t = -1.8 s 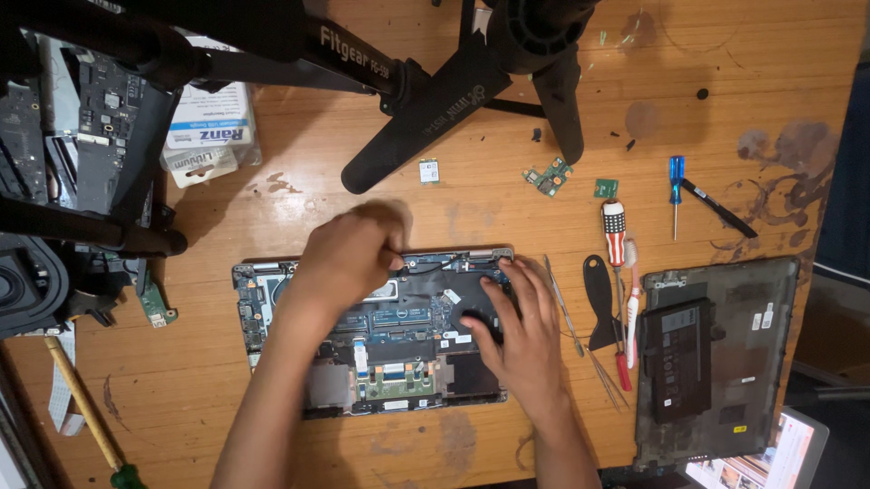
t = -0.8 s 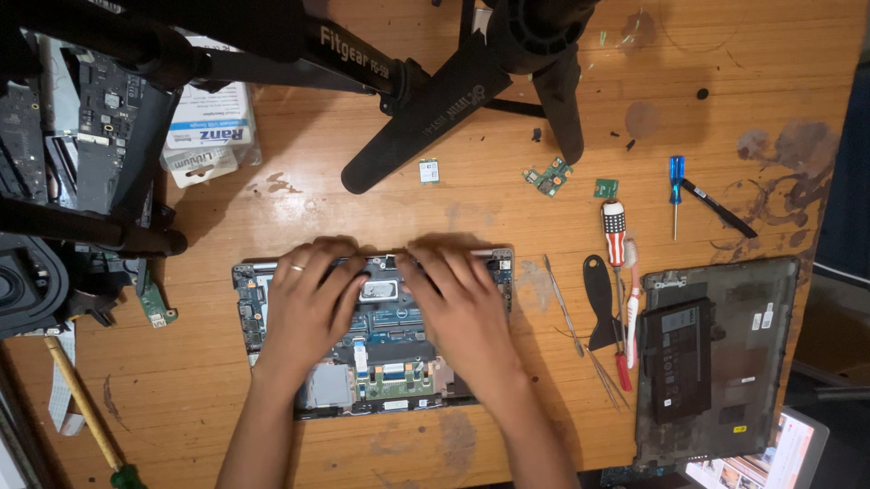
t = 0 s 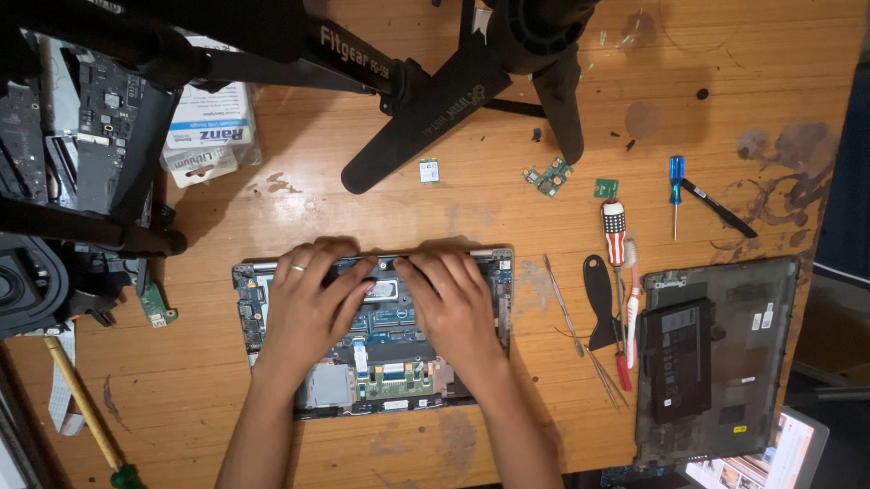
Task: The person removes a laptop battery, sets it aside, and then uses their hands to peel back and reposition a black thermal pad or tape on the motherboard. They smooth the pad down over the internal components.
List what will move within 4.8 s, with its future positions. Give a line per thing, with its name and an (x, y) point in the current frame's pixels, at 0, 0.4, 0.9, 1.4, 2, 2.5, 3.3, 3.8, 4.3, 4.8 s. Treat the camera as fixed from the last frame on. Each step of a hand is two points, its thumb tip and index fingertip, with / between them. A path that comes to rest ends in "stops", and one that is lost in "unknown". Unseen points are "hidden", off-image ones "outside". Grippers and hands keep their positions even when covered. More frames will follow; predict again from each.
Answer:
left hand: (373, 285)/(371, 259) (372, 283)/(371, 258) (372, 284)/(371, 258) (373, 284)/(370, 260) (371, 284)/(380, 256) (367, 287)/(379, 258) (372, 295)/(388, 266) stops
right hand: (412, 281)/(401, 260) (418, 282)/(400, 260) (413, 284)/(402, 270) (414, 282)/(398, 272) (409, 286)/(401, 274) (409, 286)/(400, 274) (414, 299)/(403, 279) (416, 289)/(406, 274) stops

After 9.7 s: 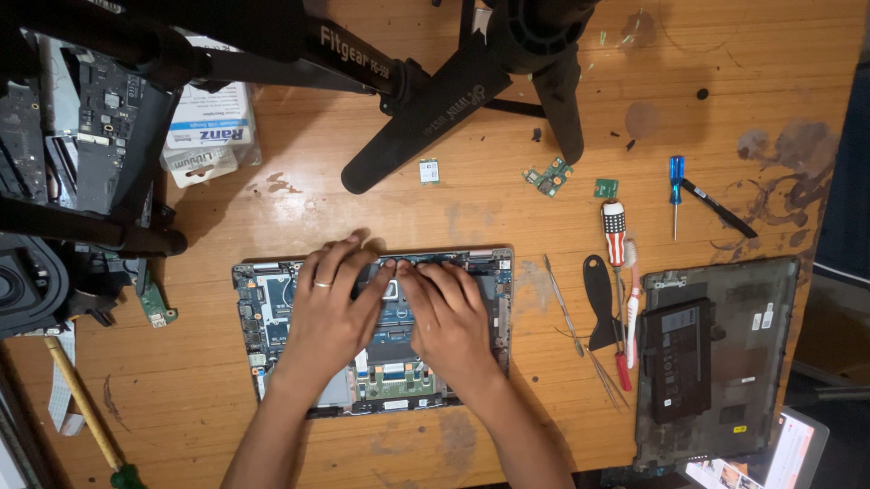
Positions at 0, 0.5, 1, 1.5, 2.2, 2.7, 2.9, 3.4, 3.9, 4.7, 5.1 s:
left hand: (381, 292)/(387, 265) (383, 289)/(384, 266) (386, 290)/(384, 269) (371, 287)/(382, 266) (301, 405)/(297, 426) (293, 381)/(300, 405) (290, 377)/(296, 400) (283, 385)/(342, 380) (330, 355)/(367, 322) (412, 344)/(384, 275) (412, 343)/(384, 276)

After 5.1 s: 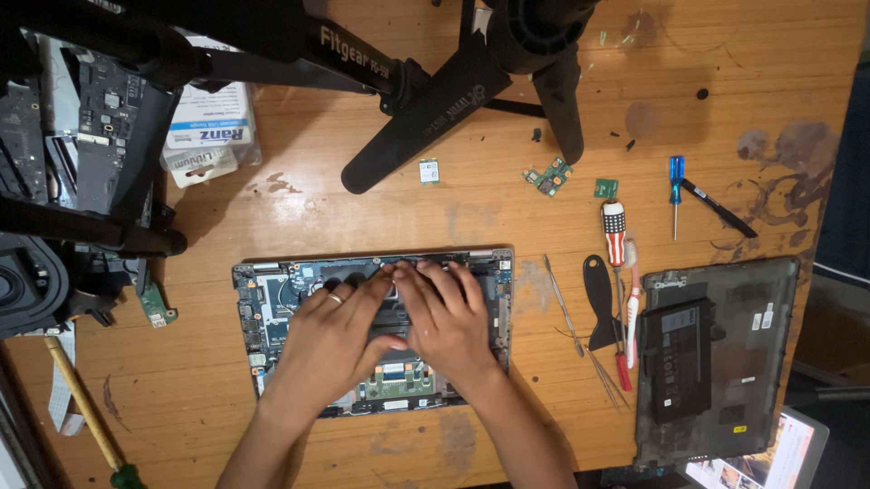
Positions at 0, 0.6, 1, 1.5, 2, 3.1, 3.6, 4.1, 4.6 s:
black display cable with tape tab: (396, 268) (396, 266) (394, 266) (394, 266) (396, 266) (392, 267) (394, 267) (401, 267) (415, 269)
left hand: (412, 343)/(384, 276) (410, 345)/(381, 276) (406, 341)/(378, 276) (409, 343)/(381, 277) (409, 354)/(384, 284) (400, 347)/(371, 277) (406, 349)/(381, 278) (409, 349)/(383, 281) (248, 345)/(236, 321)
right hand: (416, 295)/(404, 268) (418, 297)/(403, 269) (417, 295)/(404, 269) (416, 297)/(403, 268) (415, 299)/(403, 275) (412, 298)/(395, 275) (414, 298)/(401, 276) (419, 298)/(408, 272) (497, 293)/(491, 278)

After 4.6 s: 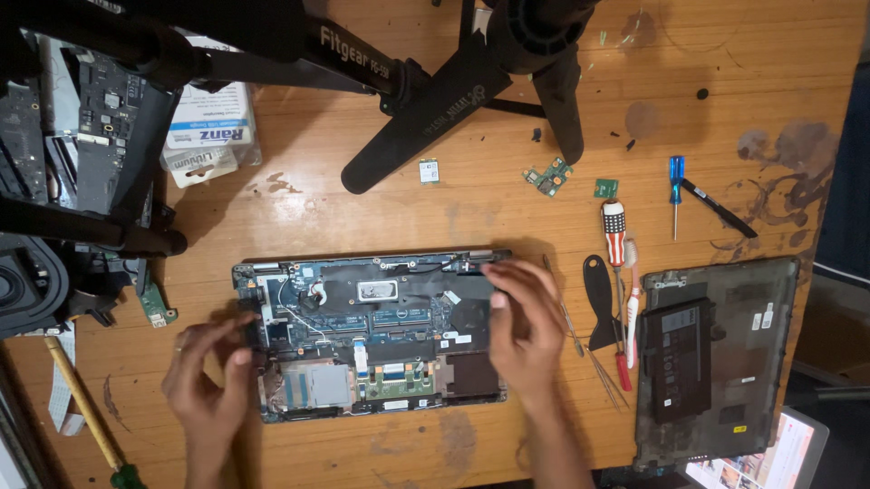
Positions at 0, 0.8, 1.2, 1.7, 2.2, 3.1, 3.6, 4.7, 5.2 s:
left hand: (248, 343)/(236, 320) (292, 359)/(275, 340) (310, 378)/(294, 360) (367, 417)/(356, 393) (410, 388)/(426, 370) (414, 371)/(426, 352) (401, 386)/(415, 371) (391, 387)/(410, 375) (397, 379)/(414, 373)
right hand: (497, 292)/(491, 277) (437, 375)/(435, 364) (453, 412)/(436, 383) (436, 411)/(434, 390) (464, 395)/(465, 380) (460, 391)/(461, 377) (459, 392)/(458, 376) (442, 457)/(445, 453) (452, 461)/(453, 454)

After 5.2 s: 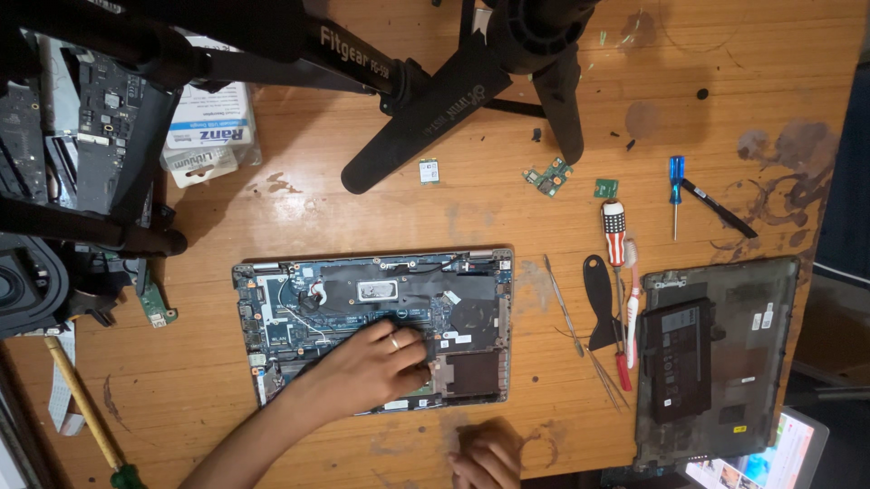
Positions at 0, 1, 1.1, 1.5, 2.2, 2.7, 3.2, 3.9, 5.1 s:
left hand: (399, 382)/(416, 376) (400, 381)/(420, 379) (401, 381)/(420, 378) (398, 379)/(419, 376) (368, 407)/(382, 378) (370, 409)/(387, 379) (373, 393)/(400, 374) (363, 386)/(382, 371) (365, 392)/(379, 376)

